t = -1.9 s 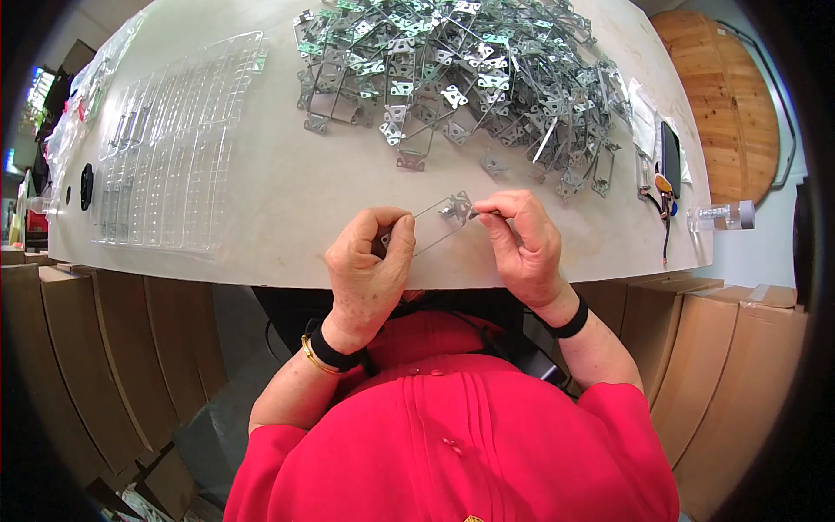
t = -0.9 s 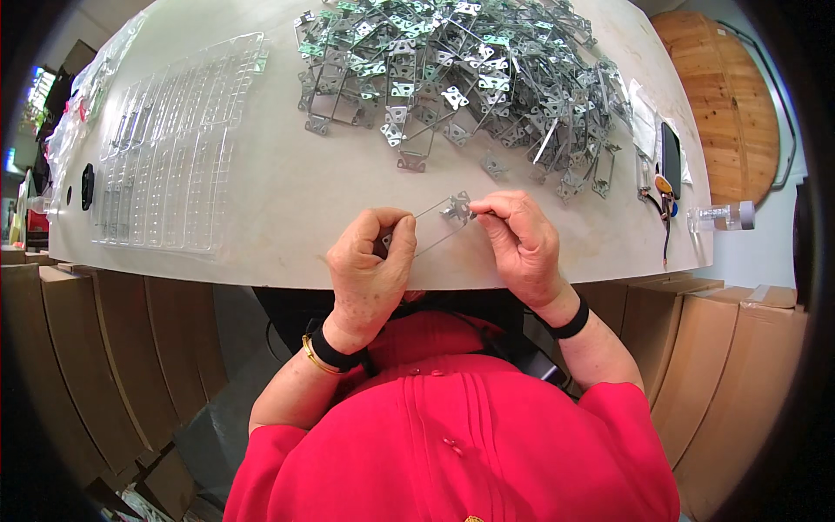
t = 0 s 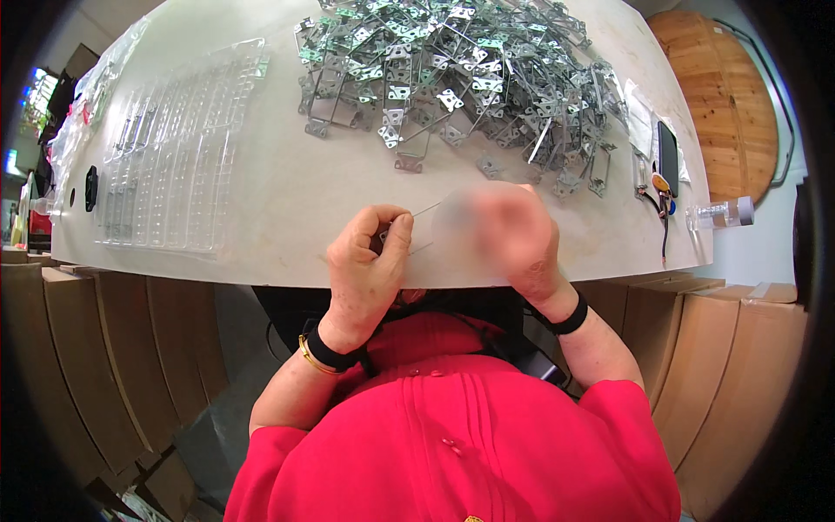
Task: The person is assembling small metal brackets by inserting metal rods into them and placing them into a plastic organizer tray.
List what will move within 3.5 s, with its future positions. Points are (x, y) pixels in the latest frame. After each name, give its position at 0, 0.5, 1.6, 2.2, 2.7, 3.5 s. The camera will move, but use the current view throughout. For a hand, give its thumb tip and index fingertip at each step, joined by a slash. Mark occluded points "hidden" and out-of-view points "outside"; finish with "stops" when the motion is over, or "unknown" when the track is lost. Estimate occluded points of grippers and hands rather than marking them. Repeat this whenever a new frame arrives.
metal bracket with two rods: (423, 226) (425, 227) (387, 210) (390, 206) (377, 211) (282, 177)
small thin metal rod tool: (474, 216) (475, 217) (488, 212) (493, 211) stops
left hand: (407, 220)/(405, 219) (421, 226)/(401, 199) (356, 234)/(357, 218) (387, 236)/(376, 223) (373, 235)/(362, 223) (253, 194)/(251, 197)
right hand: (490, 204)/(491, 204) (480, 207)/(482, 207) (497, 198)/(497, 199) (503, 198)/(500, 201) (507, 193)/(504, 198) (502, 189)/(502, 195)

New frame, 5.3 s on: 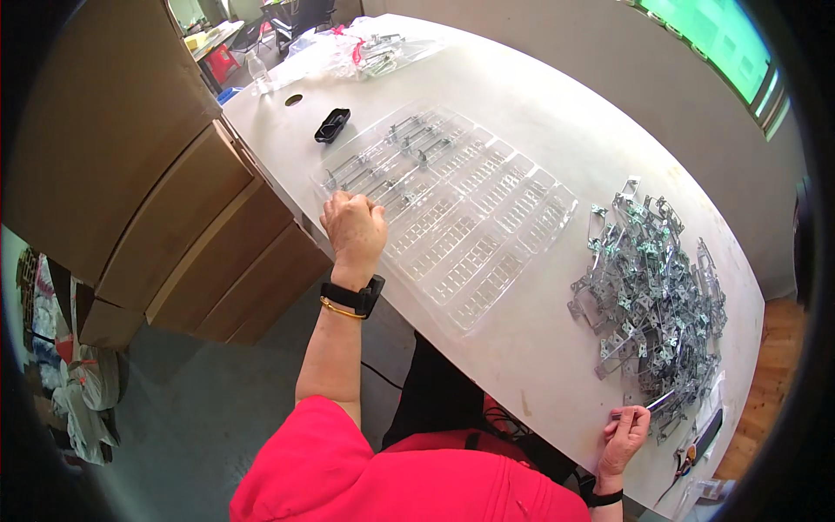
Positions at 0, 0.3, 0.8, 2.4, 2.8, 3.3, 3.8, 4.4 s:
metal bracket with two rods: (388, 209) (388, 209) (385, 211) (417, 232) stops
metal bracket with two rods: hidden hidden hidden (609, 361) (599, 347) (597, 359) (579, 381) (572, 399)
small thin metal rod tool: (614, 416) (614, 416) (612, 415) (604, 430) stops
left hand: (379, 210)/(371, 209) (380, 212)/(374, 209) (361, 227)/(368, 222) (610, 373)/(612, 354) (603, 345)/(593, 335) (603, 347)/(593, 343) (577, 385)/(571, 371) (569, 393)/(561, 391)
right hand: (631, 407)/(625, 412) (630, 406)/(625, 411) (628, 407)/(623, 411) (617, 426)/(613, 425) (613, 426)/(611, 423) (614, 425)/(611, 423) (612, 427)/(610, 424) (598, 429)/(603, 421)

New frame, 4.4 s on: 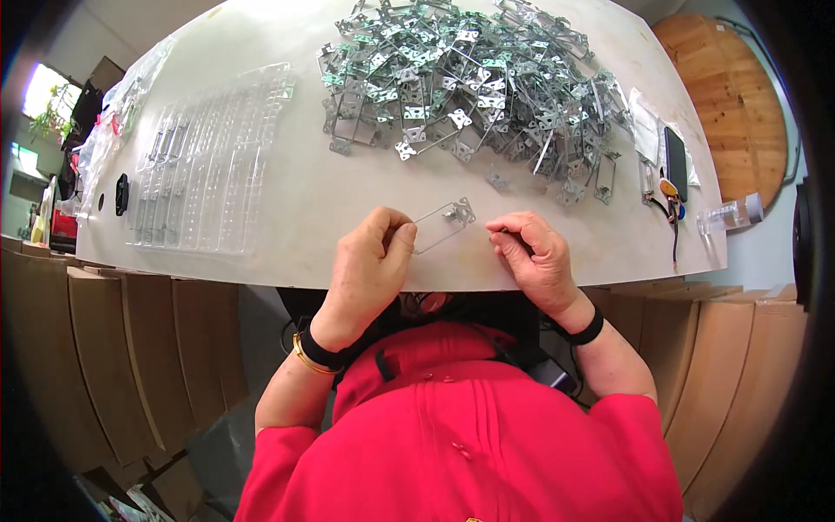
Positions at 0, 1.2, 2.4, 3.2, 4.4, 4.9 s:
small thin metal rod tool: (496, 231) (481, 216) stops
right hand: (499, 237)/(493, 226) (485, 219)/(487, 209) (482, 219)/(485, 209) (480, 218)/(481, 210) (477, 222)/(481, 211) (485, 219)/(485, 208)

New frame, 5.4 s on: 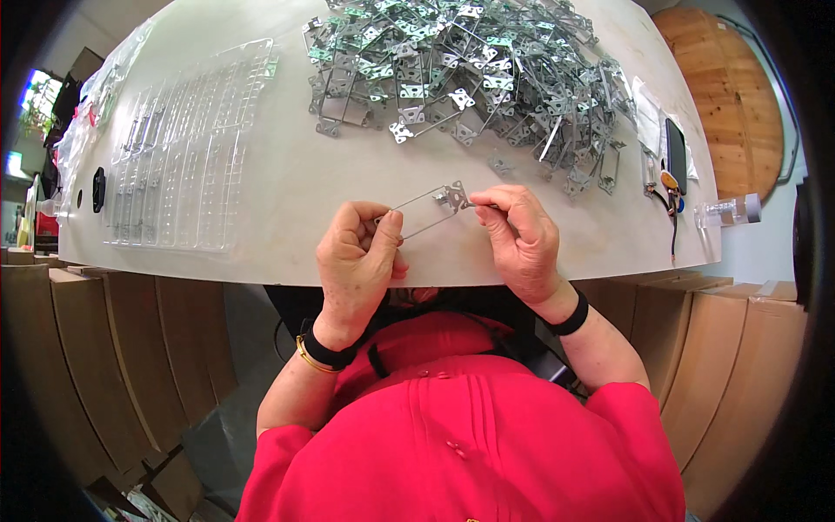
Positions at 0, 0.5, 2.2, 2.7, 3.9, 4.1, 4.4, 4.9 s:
metal bracket with two rods: (423, 213) (423, 213) (425, 216) (425, 216) (459, 204) (441, 207) (443, 219) (411, 203)
small thin metal rod tool: (472, 205) (471, 208) (472, 210) (473, 211) (488, 196) stops
left hand: (396, 216)/(391, 217) (399, 218)/(393, 219) (400, 218)/(393, 220) (399, 218)/(394, 221) (445, 215)/(445, 189) (448, 221)/(459, 189) (430, 223)/(438, 201) (388, 205)/(382, 210)
right hand: (480, 209)/(479, 198) (477, 210)/(480, 199) (473, 212)/(479, 203) (473, 213)/(480, 204) (497, 192)/(495, 184) stops

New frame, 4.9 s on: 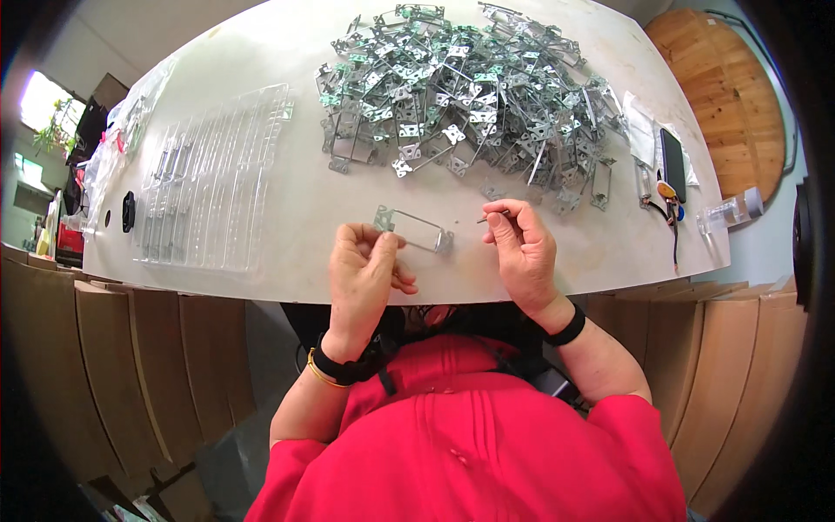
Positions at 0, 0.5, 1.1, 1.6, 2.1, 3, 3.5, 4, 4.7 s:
metal bracket with two rods: (414, 230) (411, 215) (426, 231) (437, 243) (437, 243) (438, 244) hidden hidden (438, 244)
left hand: (393, 231)/(388, 236) (385, 223)/(372, 211) (407, 250)/(403, 234) (419, 261)/(409, 224) (421, 262)/(411, 229) (424, 263)/(413, 230) unknown
right hand: (491, 216)/(488, 209) (484, 222)/(481, 213) (478, 231)/(479, 218) stops

